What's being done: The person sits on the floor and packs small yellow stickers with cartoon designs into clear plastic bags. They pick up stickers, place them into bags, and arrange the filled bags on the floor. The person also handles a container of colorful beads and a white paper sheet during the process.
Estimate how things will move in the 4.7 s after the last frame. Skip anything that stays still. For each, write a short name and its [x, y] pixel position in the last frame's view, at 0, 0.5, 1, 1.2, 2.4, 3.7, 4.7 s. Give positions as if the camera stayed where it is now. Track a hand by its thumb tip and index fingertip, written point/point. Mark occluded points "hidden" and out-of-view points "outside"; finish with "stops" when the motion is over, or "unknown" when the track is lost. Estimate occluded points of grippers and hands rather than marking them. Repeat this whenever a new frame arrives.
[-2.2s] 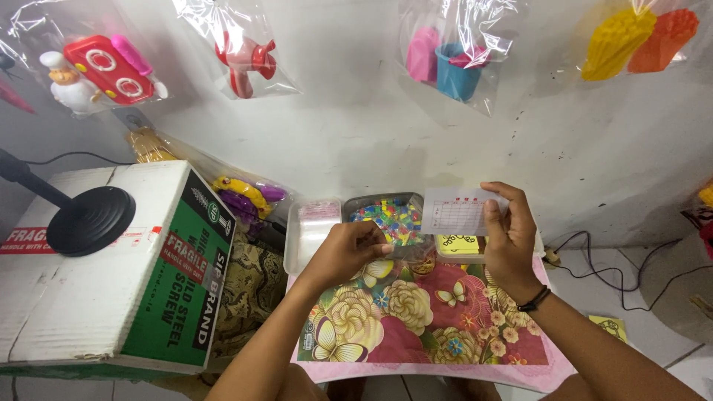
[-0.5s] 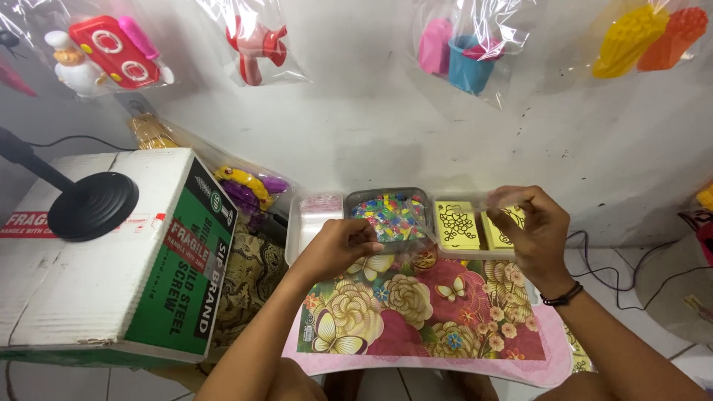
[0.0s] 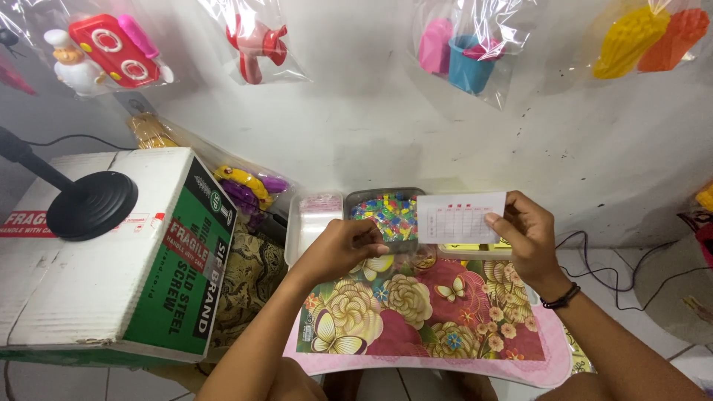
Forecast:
yellow fish sticker card: [460, 218] [453, 234] [454, 250] [450, 247] [445, 252] [436, 220] [459, 235]
clear plastic bag: [399, 251] [402, 256] [399, 260] [398, 261] [408, 291] [401, 260] [400, 258]
left hand: [382, 253]/[380, 248] [388, 255]/[393, 241] [387, 260]/[404, 246] [387, 260]/[402, 250] [408, 263]/[403, 266] [399, 246]/[396, 249] [400, 253]/[392, 248]
right hand: [494, 219]/[496, 218] [478, 227]/[476, 224] [464, 254]/[450, 232] [469, 253]/[455, 246] [454, 258]/[442, 259] [445, 236]/[451, 252] [474, 216]/[458, 203]

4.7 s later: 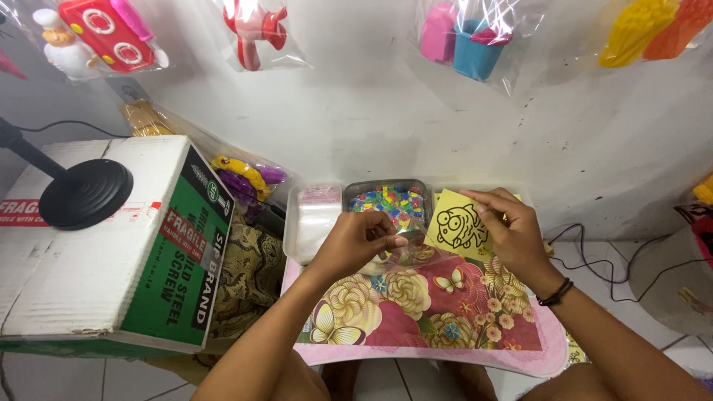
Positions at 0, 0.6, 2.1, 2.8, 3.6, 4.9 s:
yellow fish sticker card: [461, 226] [453, 237] [431, 224] [423, 230] [415, 242] [402, 257]
left hand: [401, 244]/[393, 239] [400, 248]/[396, 248] [390, 230]/[390, 234] [390, 232]/[389, 237] [394, 232]/[389, 239] [401, 235]/[393, 242]
right hand: [477, 207]/[461, 193] [466, 216]/[452, 207] [471, 208]/[471, 182] [462, 214]/[453, 201] [453, 226]/[444, 210] [447, 233]/[427, 228]

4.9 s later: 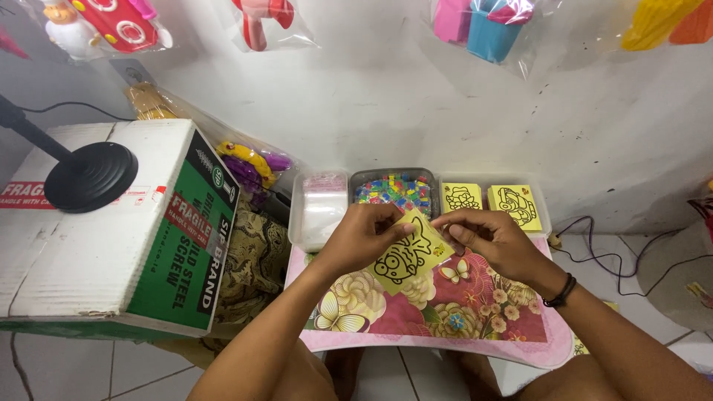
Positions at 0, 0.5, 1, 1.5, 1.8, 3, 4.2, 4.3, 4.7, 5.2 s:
yellow fish sticker card: [409, 251] [408, 255] [402, 261] [405, 260] [408, 263] [417, 235] [410, 240] [410, 240] [404, 245] [389, 245]
clear plastic bag: [409, 253] [411, 255] [412, 257] [417, 254] [419, 255] [426, 232] [423, 234] [423, 234] [420, 239] [404, 241]
left hand: [409, 229]/[401, 236] [412, 229]/[402, 238] [414, 228]/[406, 236] [415, 228]/[409, 231] [415, 226]/[409, 230] [409, 238]/[408, 231] [415, 237]/[410, 229] [415, 237]/[410, 229] [408, 245]/[406, 230] [388, 248]/[390, 232]
right hand: [456, 227]/[436, 222] [456, 227]/[434, 220] [452, 231]/[428, 228] [440, 258]/[426, 220] [444, 252]/[428, 224] [454, 232]/[452, 222] [449, 229]/[446, 220] [450, 228]/[443, 218] [443, 233]/[439, 221] [452, 216]/[446, 230]

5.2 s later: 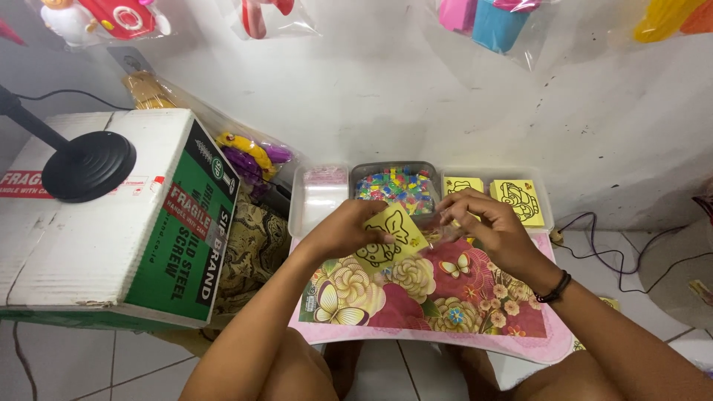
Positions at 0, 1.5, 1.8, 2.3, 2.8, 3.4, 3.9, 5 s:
yellow fish sticker card: [389, 238] [388, 233] [388, 232] [388, 232] [392, 218] [390, 217] [389, 219] [403, 229]
clear plastic bag: [404, 234] [399, 230] [400, 229] [399, 229] [401, 215] [402, 210] [402, 211] [414, 225]
left hand: [388, 242]/[390, 225] [389, 238]/[386, 225] [388, 238]/[385, 226] [390, 239]/[387, 225] [396, 222]/[387, 212] [394, 221]/[388, 210] [391, 224]/[385, 214] [403, 235]/[402, 216]
right hand: [453, 209]/[447, 223] [438, 244]/[435, 236] [440, 239]/[431, 235] [437, 238]/[435, 242] [428, 235]/[427, 231] [414, 270]/[413, 270] [425, 281]/[423, 281] [435, 275]/[439, 274]

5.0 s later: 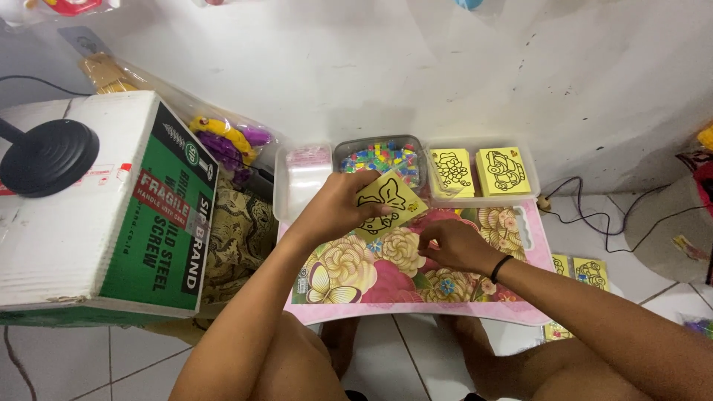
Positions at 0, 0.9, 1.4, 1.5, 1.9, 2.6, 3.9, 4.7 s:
yellow fish sticker card: [385, 206] [378, 209] [371, 227] [369, 236] [385, 246] [387, 254] [380, 250] [392, 239]
clear plastic bag: [397, 202] [392, 205] [389, 220] [388, 225] [404, 232] [405, 243] [396, 240] [401, 236]
left hand: [386, 212]/[384, 194] [380, 216]/[376, 200] [372, 233]/[374, 209] [372, 240]/[379, 213] [386, 240]/[396, 223] [393, 244]/[398, 233] [385, 228]/[389, 234] [392, 208]/[397, 214]
right hand: [422, 253]/[427, 250] [422, 253]/[429, 252] [440, 214]/[427, 218] [450, 201]/[436, 198] [451, 214]/[447, 206] [419, 236]/[422, 228] [434, 218]/[432, 210] [425, 234]/[423, 234]

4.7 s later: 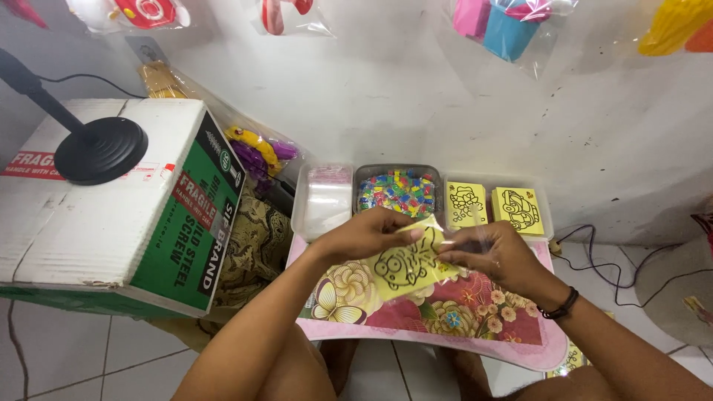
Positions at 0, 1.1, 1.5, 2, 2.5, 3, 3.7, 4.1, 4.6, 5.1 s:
yellow fish sticker card: [412, 262] [416, 235] [415, 237] [416, 241] stops
clear plastic bag: [421, 260] [435, 234] [433, 237] [434, 241] stops
left hand: [415, 231]/[418, 238] [404, 246]/[413, 221] [404, 250]/[412, 225] [403, 257]/[415, 233] [403, 253]/[416, 227] [404, 254]/[416, 229] [404, 257]/[417, 236] [410, 235]/[409, 230] [407, 249]/[419, 236] [406, 252]/[418, 237]
right hand: [445, 260]/[443, 259] [459, 242]/[469, 233] [446, 251]/[457, 193] [444, 253]/[454, 263] [443, 255]/[454, 261] [445, 254]/[460, 260] [439, 256]/[455, 259] [441, 250]/[452, 253] [442, 253]/[445, 254] [439, 256]/[444, 257]

